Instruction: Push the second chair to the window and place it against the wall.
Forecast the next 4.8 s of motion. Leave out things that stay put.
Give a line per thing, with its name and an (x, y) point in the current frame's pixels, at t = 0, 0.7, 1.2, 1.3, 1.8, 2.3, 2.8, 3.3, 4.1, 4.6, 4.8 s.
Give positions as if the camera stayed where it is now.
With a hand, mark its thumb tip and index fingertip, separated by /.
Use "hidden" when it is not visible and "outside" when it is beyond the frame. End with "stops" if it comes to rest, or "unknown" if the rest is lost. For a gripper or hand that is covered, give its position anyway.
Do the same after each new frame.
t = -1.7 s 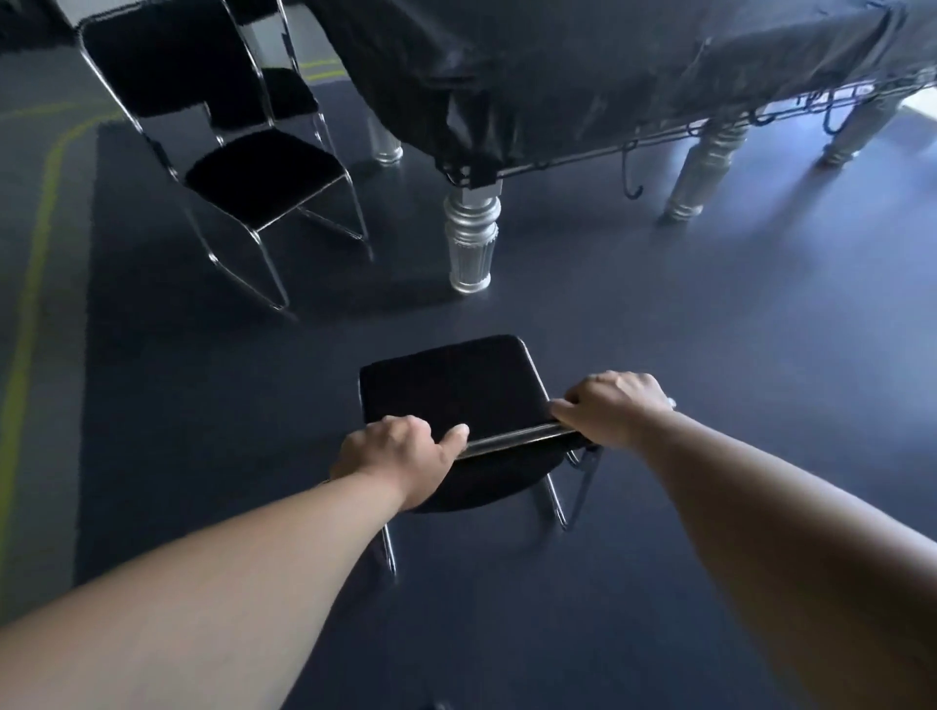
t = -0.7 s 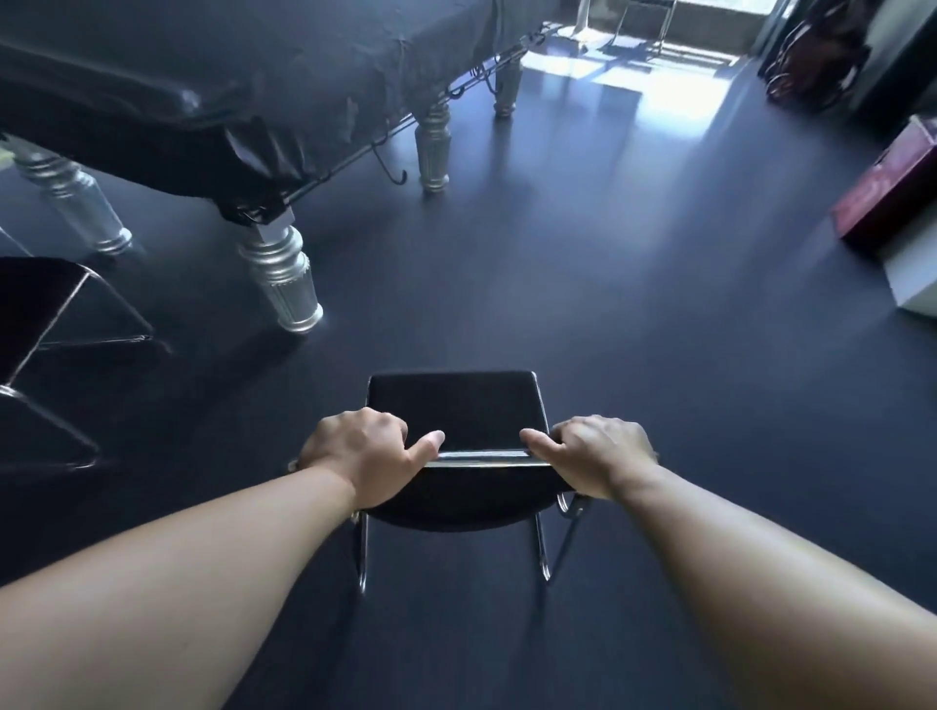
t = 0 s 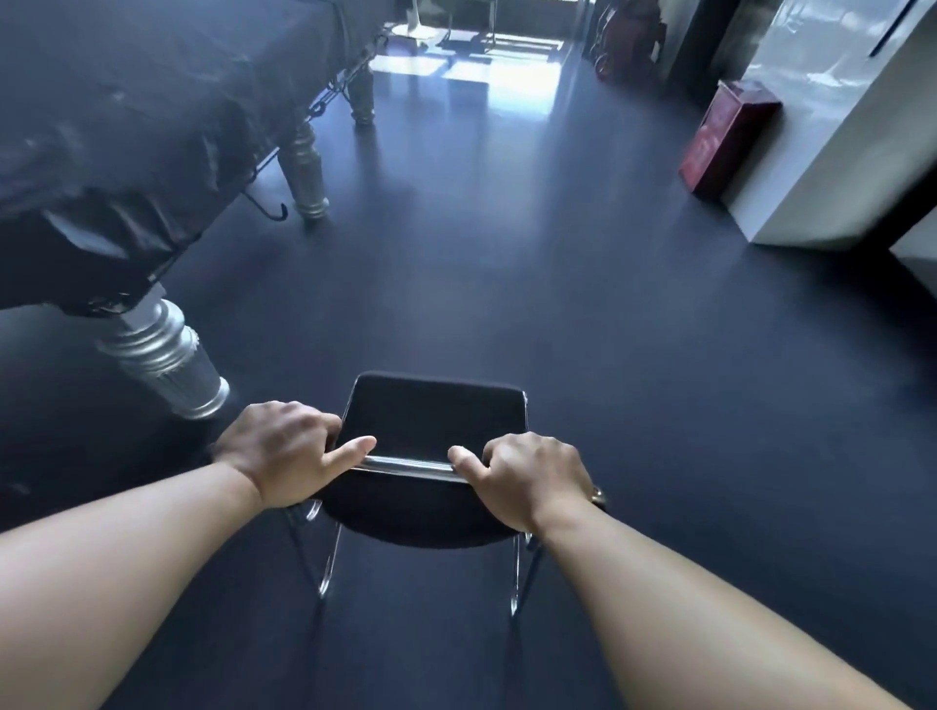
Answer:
black chair with chrome frame: (432, 447) (425, 311) (443, 235) (442, 222) (447, 173) (479, 135) (502, 108) (506, 80) (521, 48) (532, 35) (533, 31)
left hand: (364, 449)/(324, 448) (398, 294)/(361, 311) (417, 218)/(388, 235) (416, 204)/(388, 222) (436, 158)/(409, 177) (458, 119)/(433, 136) (483, 96)/(460, 110) (492, 66)/(472, 82) (512, 33)/(494, 50) (527, 27)/(510, 39) (526, 20)/(510, 33)
right hand: (453, 450)/(493, 479) (462, 302)/(494, 332) (469, 227)/(495, 256) (467, 217)/(492, 246) (481, 170)/(502, 193) (497, 129)/(514, 153) (518, 100)/(533, 122) (522, 75)/(535, 95) (537, 46)/(549, 62) (550, 29)/(561, 45) (549, 26)/(559, 38)

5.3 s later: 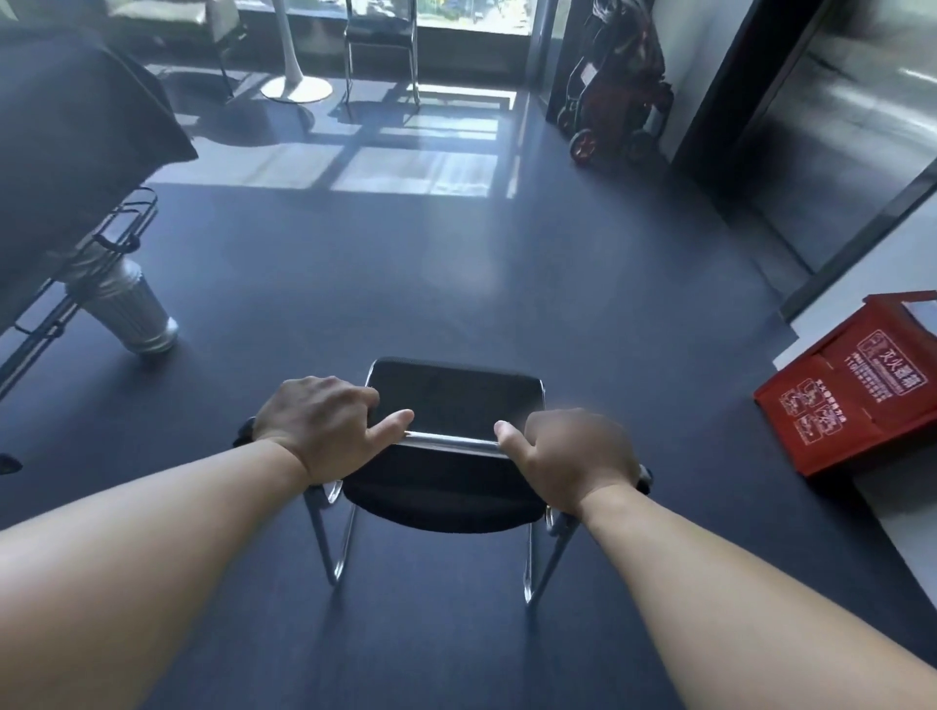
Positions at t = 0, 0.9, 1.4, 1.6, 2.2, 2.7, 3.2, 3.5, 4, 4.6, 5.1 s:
black chair with chrome frame: (451, 432) (486, 211) (483, 166) (478, 144) (465, 98) (476, 68) (480, 50) (477, 39) (466, 21) (472, 9) outside
left hand: (409, 407)/(360, 419) (474, 195)/(440, 218) (473, 148)/(443, 170) (470, 127)/(442, 148) (456, 84)/(432, 100) (473, 55)/(452, 71) (476, 39)/(458, 53) (472, 29)/(455, 43) (460, 11)/(444, 21) outside/(455, 8) outside
right hand: (499, 420)/(539, 452) (527, 194)/(548, 219) (518, 150)/(538, 170) (513, 132)/(535, 149) (494, 92)/(512, 109) (506, 61)/(521, 76) (504, 42)/(517, 59) (501, 28)/(513, 45) (486, 16)/(497, 31) outside/(505, 12) outside/(506, 2)

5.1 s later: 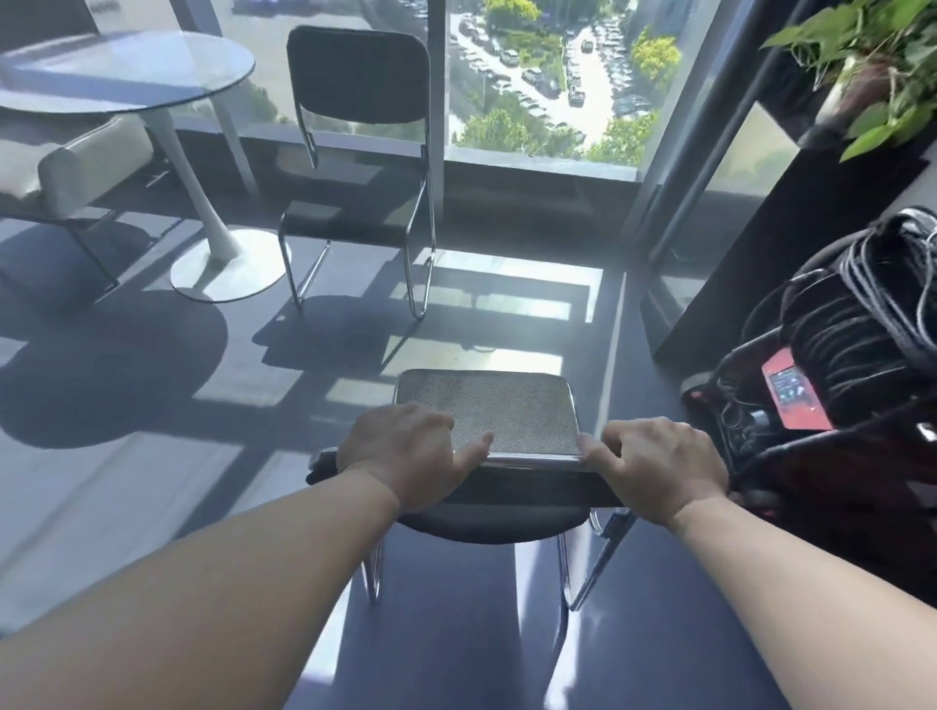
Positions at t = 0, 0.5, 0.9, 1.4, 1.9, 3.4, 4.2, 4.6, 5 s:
black chair with chrome frame: (498, 454) (511, 313) (513, 240) (527, 180) (548, 137) (551, 102) (553, 97) (546, 96) (537, 98)
left hand: (490, 430)/(434, 448) (505, 287)/(465, 301) (512, 220)/(476, 232) (524, 159)/(494, 173) (540, 122)/(512, 143) (540, 93)/(514, 107) (535, 70)/(514, 91) (526, 66)/(507, 82) (521, 70)/(506, 81)
right hand: (579, 435)/(612, 462) (569, 300)/(601, 329) (568, 230)/(593, 256) (574, 167)/(596, 189) (581, 124)/(596, 145) (571, 91)/(574, 123) (553, 89)/(559, 125) (537, 87)/(540, 123) (524, 82)/(527, 122)

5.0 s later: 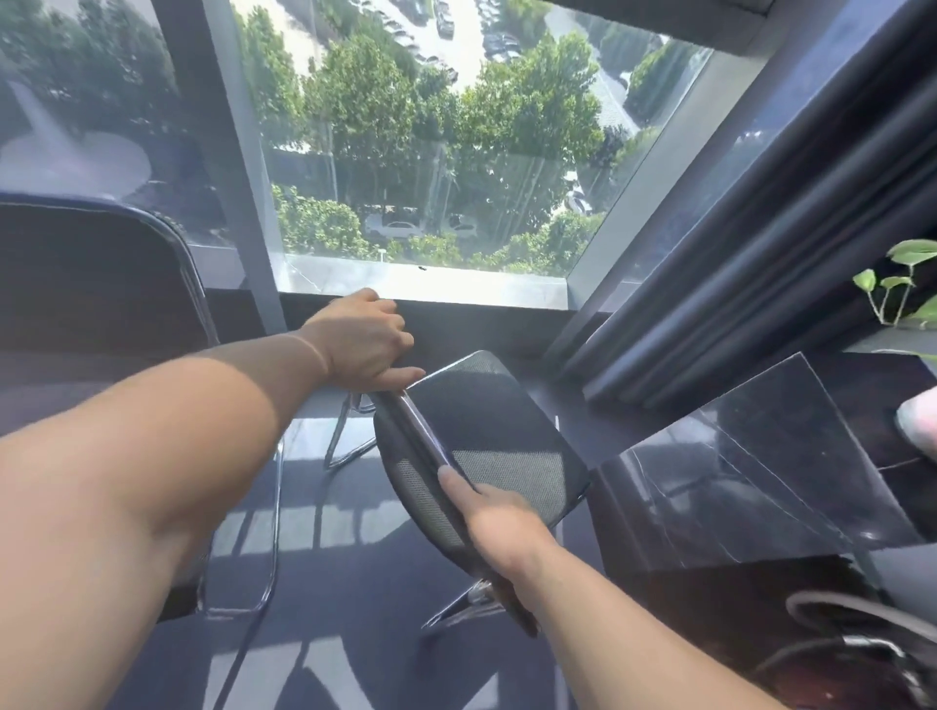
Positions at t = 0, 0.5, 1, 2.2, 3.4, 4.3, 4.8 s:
black chair with chrome frame: (468, 460) (486, 475) (519, 445) (479, 428) (459, 394) (443, 378) (439, 368)
left hand: (424, 373)/(386, 353) (426, 416)/(334, 391) (466, 451)/(366, 451) (410, 384)/(351, 309) (405, 270)/(373, 258) (415, 243)/(388, 239) (416, 235)/(391, 232)
right hand: (439, 467)/(449, 518) (445, 376)/(445, 385) (371, 367)/(330, 321) (422, 282)/(422, 264) (485, 258)/(503, 270) (499, 251)/(517, 261) (500, 247)/(516, 256)

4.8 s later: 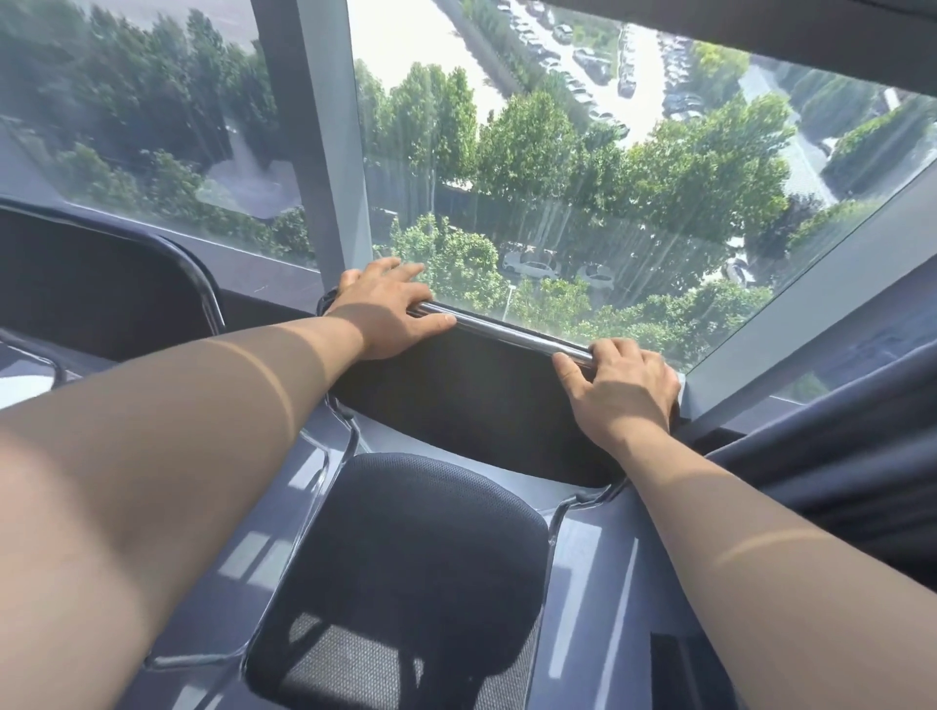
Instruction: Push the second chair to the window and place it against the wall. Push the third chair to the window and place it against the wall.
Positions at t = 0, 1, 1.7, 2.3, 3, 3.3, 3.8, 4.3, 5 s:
black chair with chrome frame: (432, 498) outside hidden hidden hidden hidden hidden hidden hidden
right hand: (561, 351)/(588, 363) outside unknown

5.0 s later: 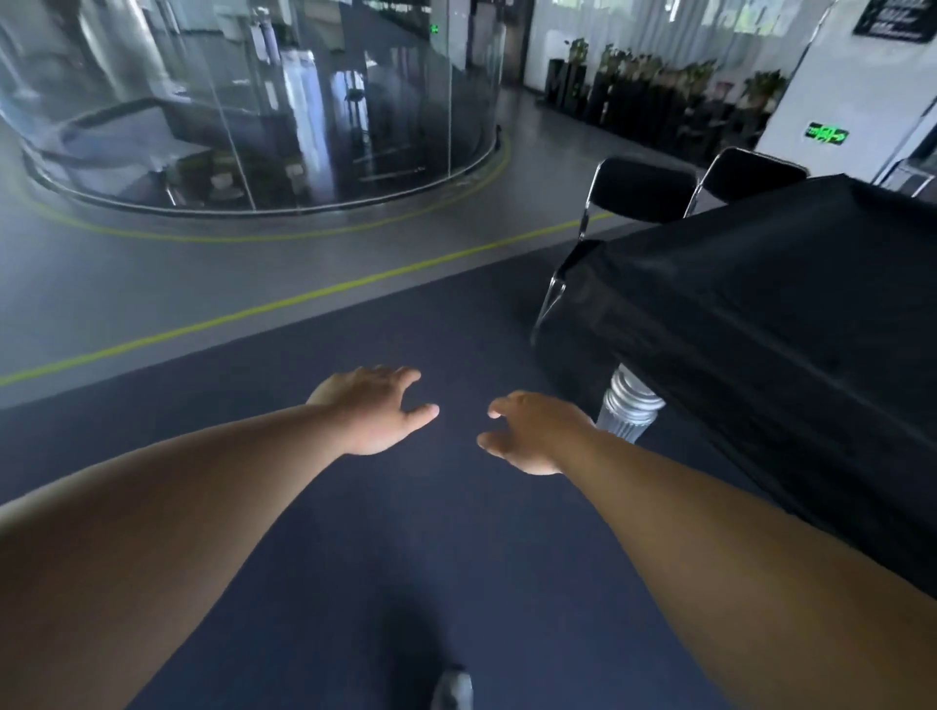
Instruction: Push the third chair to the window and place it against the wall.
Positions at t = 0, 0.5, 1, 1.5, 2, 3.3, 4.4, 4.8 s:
black chair with chrome frame: (622, 212) (622, 212) (622, 212) (622, 212) (622, 212) (628, 211) (578, 231) (551, 242)
left hand: (439, 402)/(420, 366) (459, 187)/(455, 181) (521, 121)/(524, 120) (585, 109)/(589, 111) (650, 132)/(663, 137) (666, 152)/(664, 179) (616, 173)/(616, 197) (587, 181)/(586, 203)
right hand: (480, 431)/(487, 406) (489, 207)/(498, 211) (537, 146)/(549, 152) (597, 132)/(605, 141) (637, 146)/(642, 157) (638, 157)/(627, 167) (596, 167)/(583, 184) (568, 172)/(554, 193)

